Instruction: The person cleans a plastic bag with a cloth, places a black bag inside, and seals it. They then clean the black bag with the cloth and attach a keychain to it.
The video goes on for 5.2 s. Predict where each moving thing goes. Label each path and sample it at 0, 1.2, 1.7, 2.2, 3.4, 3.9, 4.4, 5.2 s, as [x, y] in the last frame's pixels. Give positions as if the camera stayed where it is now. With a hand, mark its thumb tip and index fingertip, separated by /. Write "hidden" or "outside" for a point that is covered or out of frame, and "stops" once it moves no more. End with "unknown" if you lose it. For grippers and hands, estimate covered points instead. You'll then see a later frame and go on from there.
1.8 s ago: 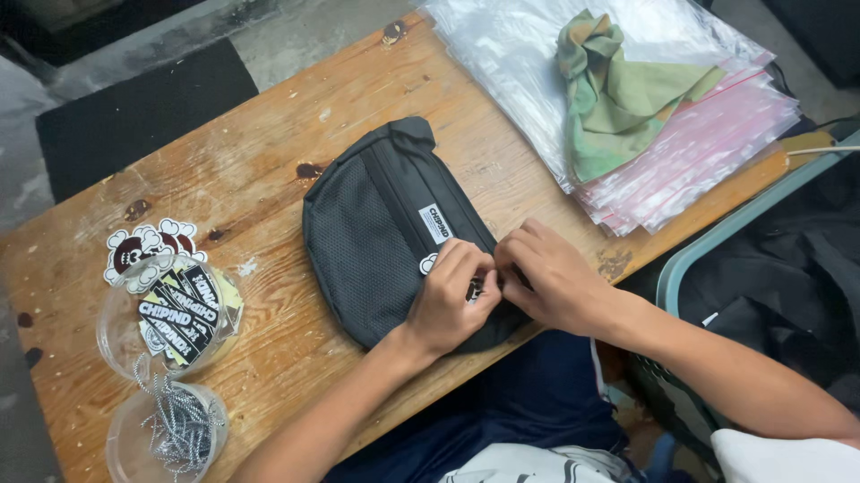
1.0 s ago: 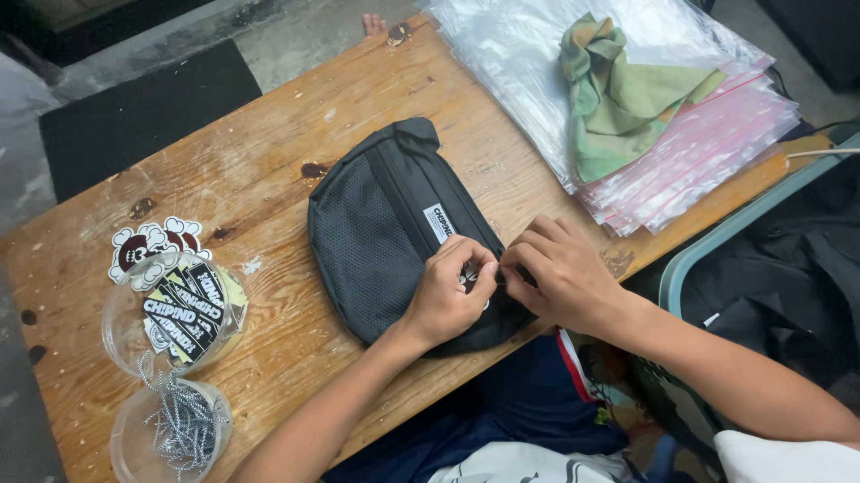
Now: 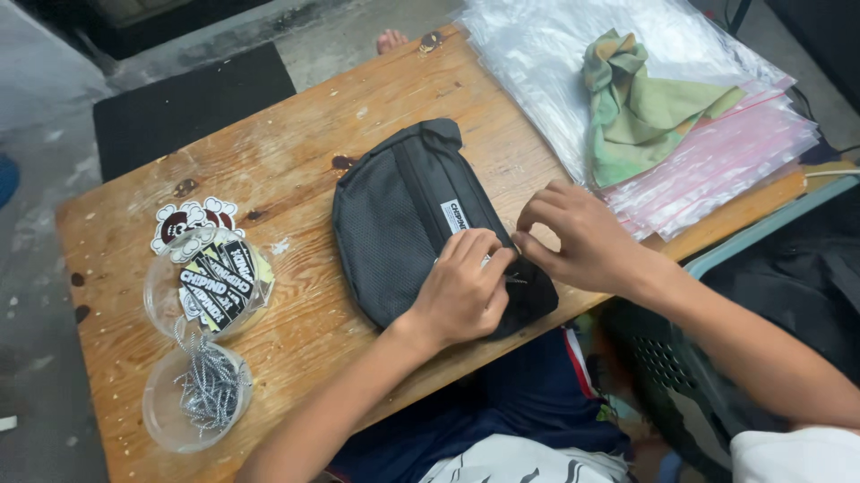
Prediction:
black waist bag: [423, 231] [470, 255] [658, 331] outside [804, 381] [804, 381] [804, 381] hidden
skull-and-crossbones keychain tag: hidden [409, 290] [561, 292] [843, 378] [801, 402] [801, 402] [801, 402] hidden
green cloth: [645, 110] [645, 110] [645, 110] [645, 110] [674, 57] [732, 29] [491, 205] [391, 361]
clear zip plastic bag: hidden hidden hidden hidden [632, 91] [635, 84] [447, 191] [389, 224]
left hand: [499, 275]/[509, 259] [389, 368]/[371, 363] [483, 325]/[460, 324] [820, 361]/[802, 352] [579, 158]/[590, 142] [597, 126]/[602, 125] [424, 300]/[422, 293] [334, 287]/[325, 236]
right hand: [517, 235]/[525, 237] [545, 207]/[560, 218] [834, 392]/[816, 337] outside [702, 39]/[689, 28] [768, 2]/outside [508, 191]/[477, 167] [390, 382]/[388, 367]

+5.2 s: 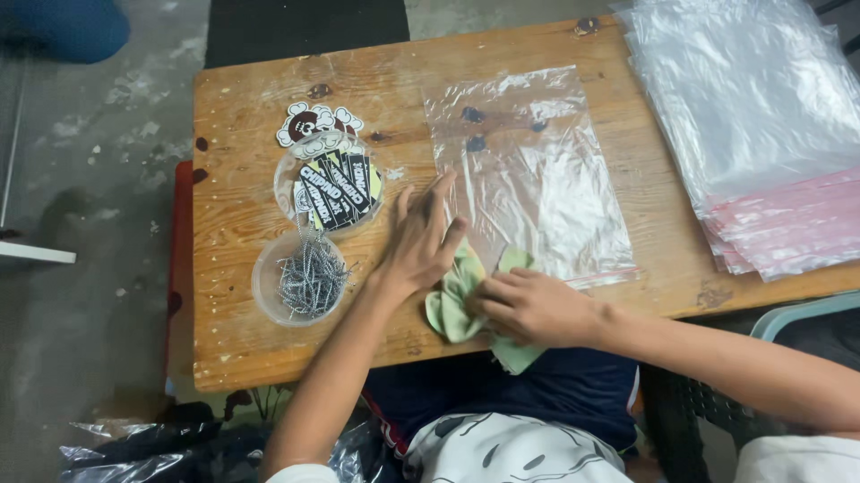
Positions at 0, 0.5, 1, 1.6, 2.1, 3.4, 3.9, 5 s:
green cloth: [481, 306] [435, 139] [459, 201] [472, 208] [519, 214] [483, 273] [449, 114] [589, 271]
left hand: [465, 221]/[455, 175] [497, 287]/[462, 185] [496, 283]/[462, 195] [496, 290]/[462, 197] [497, 292]/[466, 200] [444, 224]/[449, 173] [478, 284]/[449, 180] [481, 264]/[475, 209]
right hand: [479, 323]/[480, 310] [437, 146]/[432, 128] [453, 213]/[456, 201] [456, 250]/[441, 222] [513, 219]/[503, 187] [452, 296]/[446, 285] [432, 122]/[428, 105] [570, 280]/[560, 255]

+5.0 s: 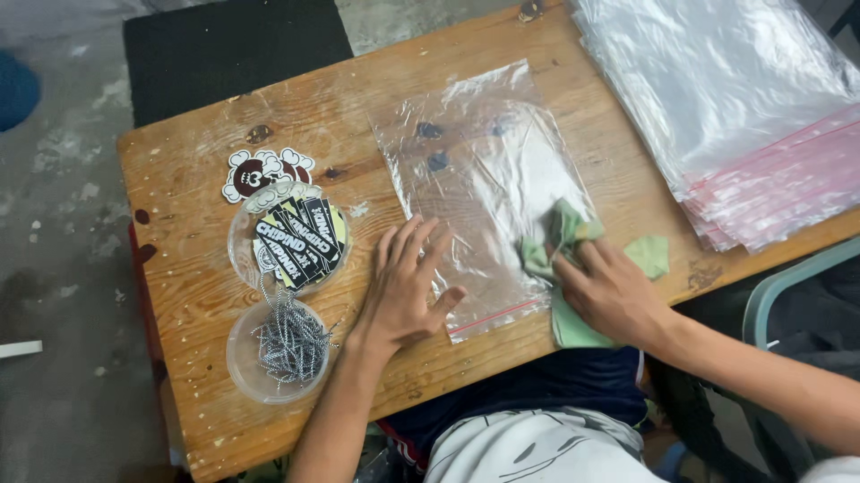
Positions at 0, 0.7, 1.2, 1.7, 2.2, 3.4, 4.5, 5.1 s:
green cloth: [580, 268] [492, 308] [403, 107] [488, 293] [491, 67] [485, 314] [729, 160] [711, 155]
clear zip plastic bag: [484, 199] [491, 193] [484, 199] [481, 192] [493, 206] [498, 192] [521, 262] [524, 223]
left hand: [470, 293]/[453, 232] [414, 263]/[406, 201] [431, 278]/[414, 210] [424, 272]/[411, 213] [465, 269]/[434, 214] [424, 266]/[407, 198] [486, 267]/[491, 277] [398, 167]/[437, 186]
right hand: [563, 282]/[548, 258] [468, 333]/[454, 317] [371, 100]/[381, 96] [463, 322]/[444, 303] [458, 60]/[476, 61] [443, 335]/[430, 322] [767, 128]/[766, 142] [744, 112]/[725, 135]

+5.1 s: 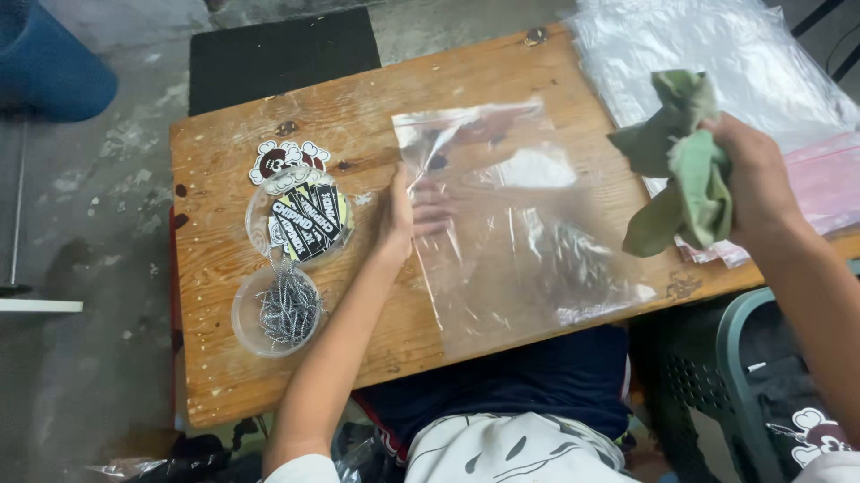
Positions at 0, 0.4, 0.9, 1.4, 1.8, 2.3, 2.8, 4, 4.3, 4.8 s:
green cloth: [679, 164] [561, 224] [466, 269] [447, 204] [440, 183] [537, 91] [576, 148] [502, 212] [473, 279] [424, 133]
clear zip plastic bag: [511, 221] [486, 214] [499, 206] [490, 203] [494, 205] [496, 212] [495, 206] [487, 209] [486, 194] [491, 202]
left hand: [398, 160]/[435, 183] [426, 197]/[420, 184] [394, 216]/[411, 179] [449, 268]/[420, 194] [432, 246]/[414, 208] [431, 251]/[421, 210] [434, 251]/[426, 209] [424, 241]/[427, 208] [413, 247]/[407, 190] [448, 261]/[413, 199]
right hand: [706, 125]/[690, 146] [549, 190]/[538, 181] [437, 286]/[439, 277] [415, 222]/[418, 205] [414, 199]/[407, 177] [510, 88]/[522, 77] [555, 136]/[568, 122] [477, 222]/[467, 198] [432, 300]/[423, 282] [393, 139]/[394, 123]

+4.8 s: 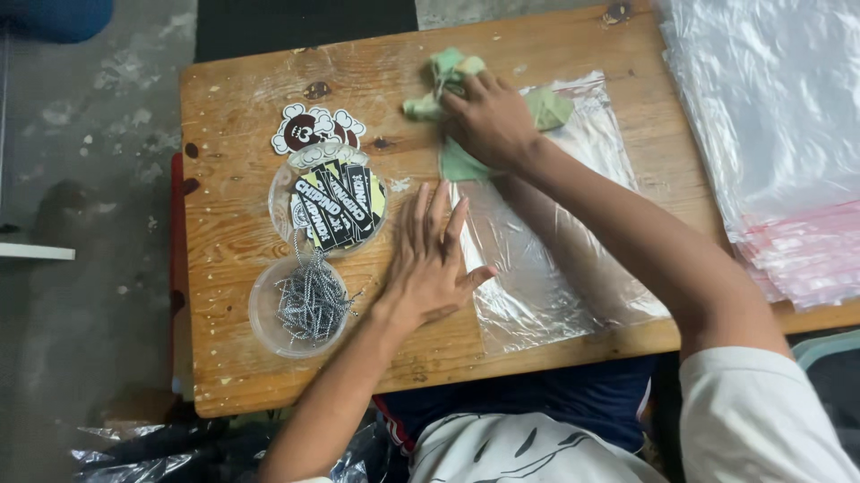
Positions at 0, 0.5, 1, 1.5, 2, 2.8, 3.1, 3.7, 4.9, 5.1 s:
green cloth: [473, 114] [635, 152] [596, 288] [529, 263] [602, 227] [822, 152] stops
clear zip plastic bag: [554, 212] [543, 210] [529, 201] [539, 199] [523, 197] [612, 225] [514, 140] [533, 190] [537, 193] [533, 168]
left hand: [494, 271]/[464, 198] [494, 270]/[472, 206] [487, 260]/[468, 207] [474, 266]/[464, 197] [477, 267]/[483, 203] [515, 190]/[506, 181] [447, 135]/[459, 136] [528, 327]/[516, 309] [536, 355]/[511, 300] [643, 378]/[633, 339]
right hand: [440, 119]/[442, 98] [619, 150]/[625, 120] [579, 290]/[571, 262] [486, 270]/[481, 253] [596, 232]/[605, 217] [718, 339]/[713, 212] [680, 251]/[666, 262] [622, 248]/[648, 219] [637, 346]/[650, 270] [753, 382]/[761, 334]

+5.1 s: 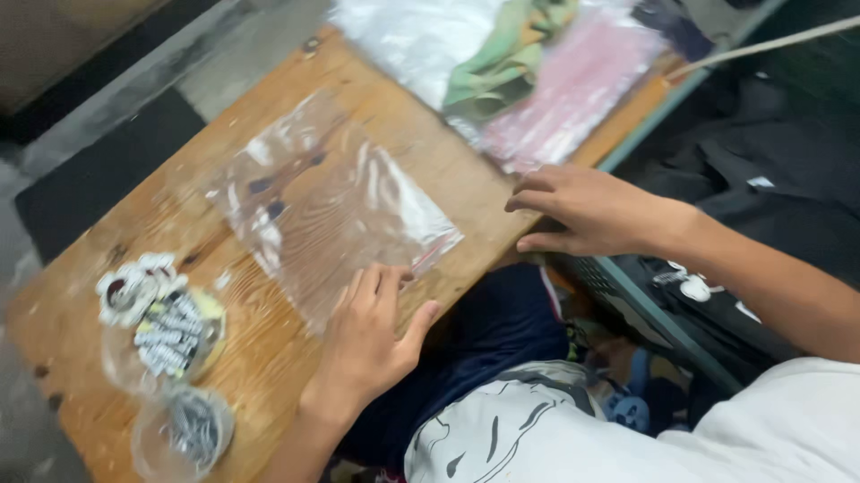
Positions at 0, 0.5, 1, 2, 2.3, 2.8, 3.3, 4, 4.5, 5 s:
black waist bag: [739, 295] [813, 291] [796, 209] [307, 281] [323, 276] [434, 265] [449, 281] [377, 282] [387, 283] [368, 281]
skull-and-crossbones keychain tag: [693, 282] [706, 265] [666, 193] [310, 260] [323, 251] [414, 250] [428, 269] [367, 254] [331, 260] [331, 237]
clear zip plastic bag: [336, 208] [336, 208] [336, 208] [336, 208] [336, 208] [305, 204] [313, 217] [264, 220] [280, 218] [313, 196]
left hand: [433, 307]/[411, 283] [667, 249]/[650, 236] [620, 182]/[621, 141] [318, 255]/[340, 272] [352, 261]/[372, 276] [358, 303]/[346, 309] [347, 279]/[344, 295] [350, 249]/[337, 253] [378, 318]/[325, 303] [412, 387]/[342, 288]
right hand: [520, 251]/[511, 211] outside [851, 250]/[841, 216] [362, 342]/[363, 259] [393, 290]/[393, 251] [485, 261]/[466, 216] [494, 278]/[475, 234] [382, 274]/[405, 215] [392, 209]/[381, 184] [473, 310]/[420, 195]

